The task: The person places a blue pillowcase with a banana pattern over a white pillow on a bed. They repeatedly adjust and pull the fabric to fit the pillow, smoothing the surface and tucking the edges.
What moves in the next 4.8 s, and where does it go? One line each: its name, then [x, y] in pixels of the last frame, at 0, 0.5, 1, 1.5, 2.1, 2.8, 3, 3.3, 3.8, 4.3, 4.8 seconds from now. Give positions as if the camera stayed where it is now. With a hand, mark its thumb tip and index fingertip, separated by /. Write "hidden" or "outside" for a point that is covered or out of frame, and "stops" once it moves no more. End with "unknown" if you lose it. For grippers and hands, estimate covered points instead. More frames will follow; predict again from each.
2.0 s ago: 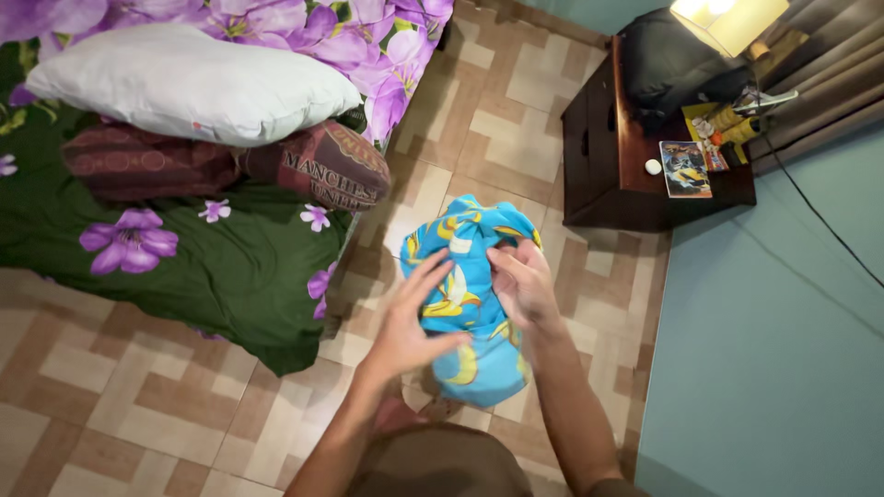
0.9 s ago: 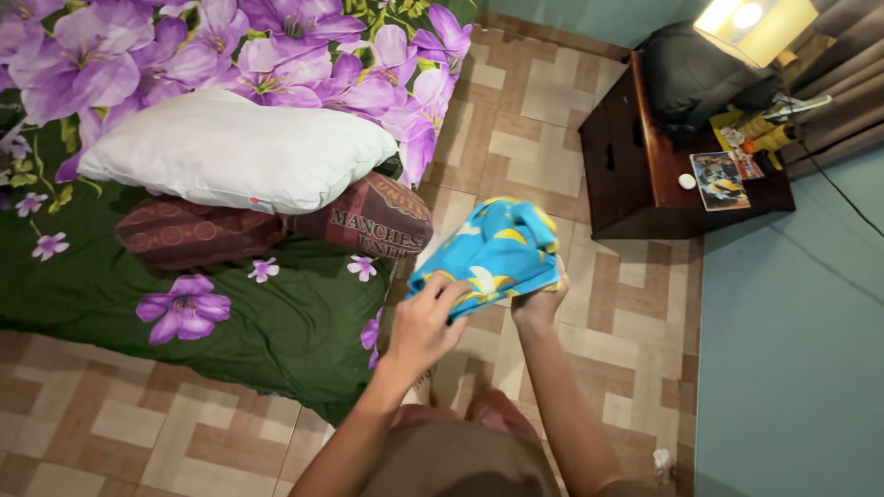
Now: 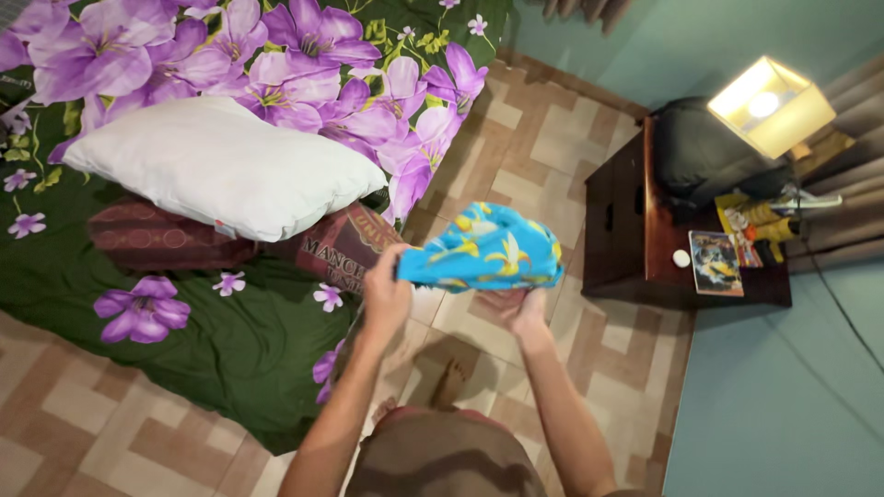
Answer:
blue banana-print pillowcase: [486, 254] [524, 224] [471, 207] [455, 157] [394, 174] [365, 126] [363, 155] [359, 99] [405, 106] [439, 102] [459, 100]
left hand: [406, 266]/[412, 249] [449, 281]/[439, 278] [375, 253]/[371, 220] [365, 226]/[358, 201] [311, 215]/[303, 208] [275, 170]/[246, 139] [254, 176]/[227, 149] [280, 150]/[259, 119] [476, 149]/[456, 147] [401, 155]/[367, 143] [444, 149]/[435, 151]
right hand: [538, 269]/[505, 266] [579, 200]/[557, 185] [545, 181]/[522, 175] [527, 136]/[494, 123] [460, 134]/[451, 128] [405, 120]/[411, 66] [441, 160]/[427, 130] [431, 115]/[418, 68] [410, 78]/[389, 93] [435, 59]/[411, 71] [442, 48]/[419, 61]

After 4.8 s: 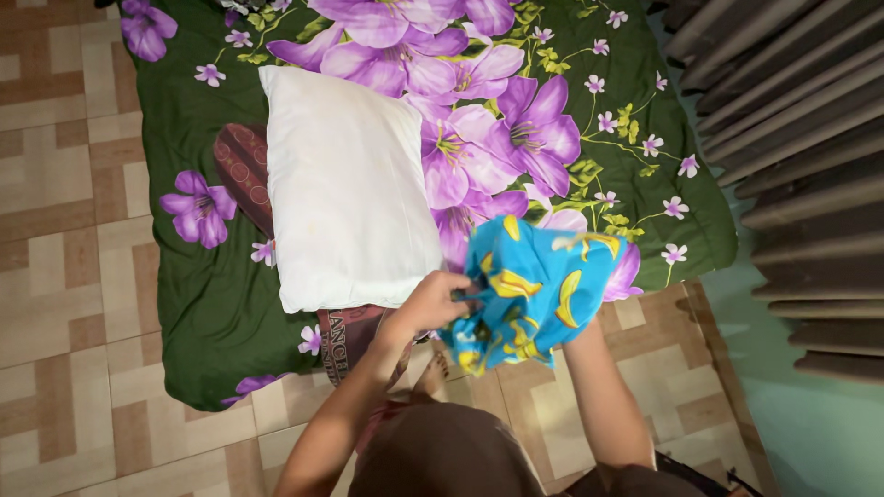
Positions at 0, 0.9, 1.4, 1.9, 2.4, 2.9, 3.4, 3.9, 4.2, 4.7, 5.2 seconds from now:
blue banana-print pillowcase: [532, 287] [430, 254] [435, 263] [462, 265] [510, 269] [430, 229] [396, 173] [386, 224] [406, 234] [379, 253] [379, 245]
left hand: [478, 309]/[474, 300] [396, 243]/[389, 255] [411, 269]/[387, 284] [441, 319]/[440, 274] [437, 287]/[446, 280] [299, 183]/[305, 181] [202, 153]/[229, 137] [344, 244]/[333, 240] [381, 274]/[386, 266] [337, 289]/[344, 280] [314, 278]/[294, 252]
right hand: [561, 238]/[533, 227] [532, 232]/[527, 226] [490, 246]/[486, 239] [522, 227]/[515, 228] [592, 219]/[590, 208] [552, 238]/[563, 217] [567, 147]/[587, 169] [409, 281]/[415, 275] [399, 311]/[384, 299] [436, 256]/[453, 210] [407, 283]/[414, 272]

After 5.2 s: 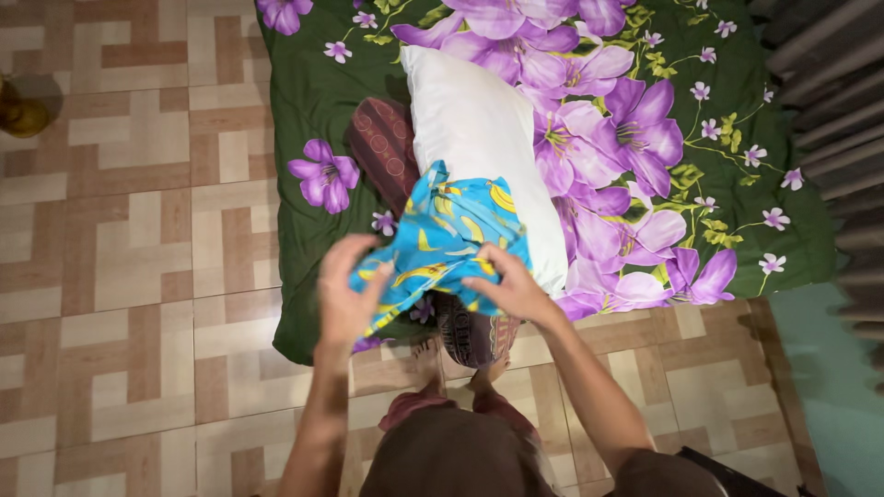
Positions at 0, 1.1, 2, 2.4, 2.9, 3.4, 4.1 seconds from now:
blue banana-print pillowcase: [449, 242] [414, 320] [381, 259] [382, 274] [392, 290] [393, 292] [411, 208]
white pillow: [483, 155] [483, 155] [483, 155] [478, 173] [494, 176] [502, 177] [589, 192]
left hand: [388, 267]/[372, 240] [332, 257]/[328, 241] [405, 294]/[396, 283] [401, 287]/[381, 287] [383, 301]/[383, 305] [390, 298]/[380, 299] [402, 178]/[401, 154]
right hand: [468, 282]/[475, 272] [463, 341]/[431, 296] [424, 286]/[418, 198] [469, 294]/[430, 250] [476, 281]/[451, 254] [465, 234]/[463, 224] [559, 149]/[577, 133]

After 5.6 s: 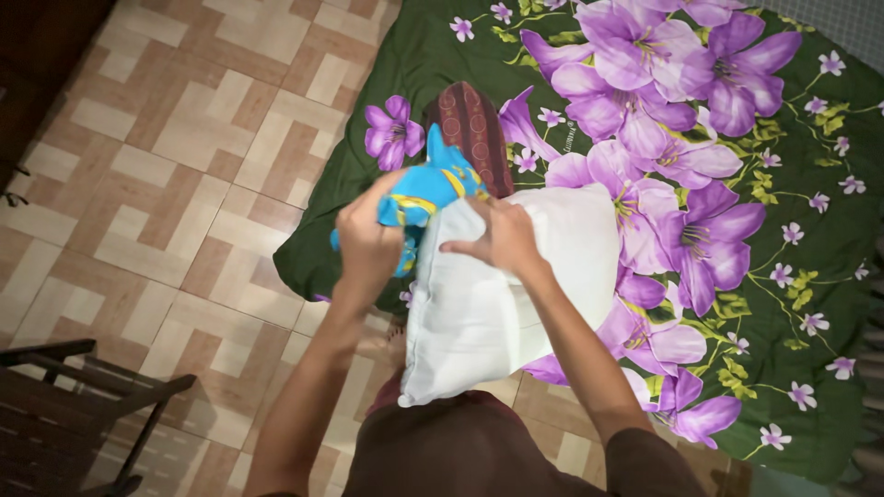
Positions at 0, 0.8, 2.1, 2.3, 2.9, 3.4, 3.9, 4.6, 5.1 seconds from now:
blue banana-print pillowcase: [425, 197] [393, 195] [402, 219] [396, 227] [372, 228] [366, 215] [361, 202] [358, 204] [366, 204]
white pillow: [508, 287] [495, 284] [498, 271] [490, 272] [484, 263] [475, 231] [479, 222] [484, 226] [486, 232]
left hand: [394, 204]/[407, 170] [368, 208]/[382, 199] [316, 296]/[313, 288] [340, 310]/[330, 300] [342, 307]/[327, 297] [338, 320]/[336, 312] [318, 294]/[292, 271] [336, 300]/[340, 293] [360, 305]/[354, 285]
right hand: [445, 247]/[469, 200] [430, 236]/[424, 213] [456, 188]/[471, 180] [452, 203]/[460, 182] [425, 344]/[388, 326] [422, 255]/[412, 247] [430, 227]/[414, 215] [417, 231]/[400, 223] [413, 237]/[393, 228]

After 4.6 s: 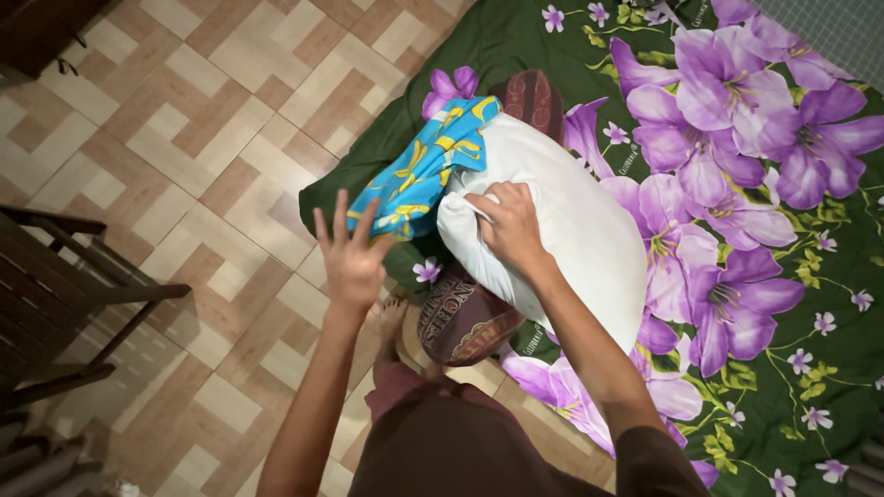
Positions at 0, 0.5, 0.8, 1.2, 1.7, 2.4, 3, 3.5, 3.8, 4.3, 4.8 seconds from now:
blue banana-print pillowcase: [428, 166] [432, 169] [445, 179] [461, 200] [447, 210] [443, 219] [426, 197] [409, 214] [430, 211] [421, 226] [425, 223]
white pillow: [550, 228] [550, 235] [548, 250] [553, 256] [541, 264] [535, 278] [530, 297] [544, 302] [553, 312] [538, 300] [535, 304]
left hand: [377, 254]/[383, 248] [396, 266]/[395, 244] [432, 250]/[449, 224] [496, 301]/[499, 289] [430, 305]/[435, 298] [489, 239]/[471, 239] [451, 205]/[445, 190] [468, 226]/[464, 210] [516, 255]/[522, 240] [490, 257]/[488, 238] [486, 254]/[479, 239]
right hand: [478, 212]/[464, 198] [472, 216]/[457, 200] [434, 236]/[430, 208] [432, 257]/[429, 230] [445, 302]/[438, 279] [520, 219]/[540, 187] [488, 246]/[517, 225] [476, 269]/[489, 222] [489, 272]/[495, 272] [499, 263]/[519, 225] [542, 289]/[549, 252]

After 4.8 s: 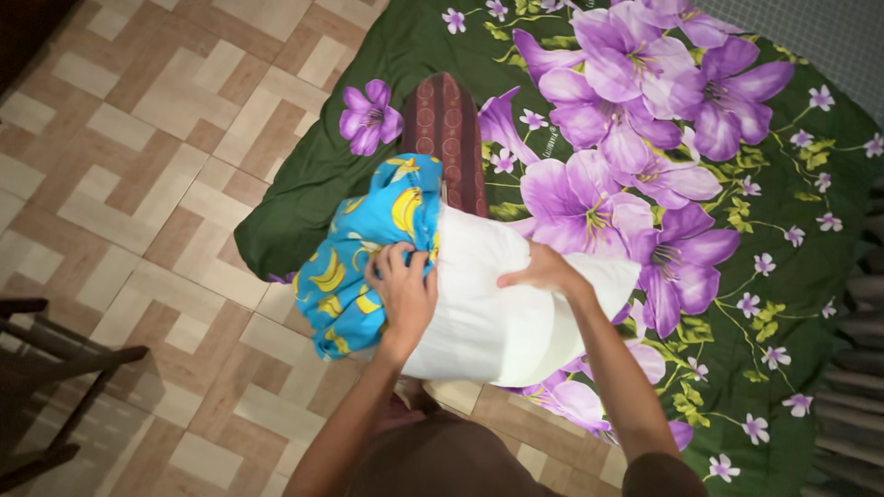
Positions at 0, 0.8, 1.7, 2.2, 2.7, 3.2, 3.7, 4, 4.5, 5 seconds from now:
blue banana-print pillowcase: [370, 251] [443, 208] [597, 248] [687, 197] [573, 228] [582, 229] [555, 235] [535, 244] [529, 249] [524, 248]
white pillow: [500, 301] [561, 366] [657, 417] [762, 370] [625, 346] [610, 349] [589, 353] [585, 367] [580, 378] [583, 380]
left hand: [437, 266]/[426, 254] [465, 258]/[453, 245] [588, 319]/[572, 281] [636, 296]/[628, 263] [551, 303]/[541, 286] [560, 274]/[559, 244] [522, 215]/[519, 217] [482, 206]/[477, 197] [579, 281]/[593, 263] [598, 267]/[604, 265]
right hand: [502, 285]/[502, 248] [556, 339]/[561, 340] [636, 379]/[643, 398] [713, 363]/[723, 384] [573, 365]/[586, 367] [588, 348]/[599, 344] [581, 341]/[617, 319] [582, 326]/[619, 308] [593, 302]/[620, 303] [582, 321]/[597, 298]

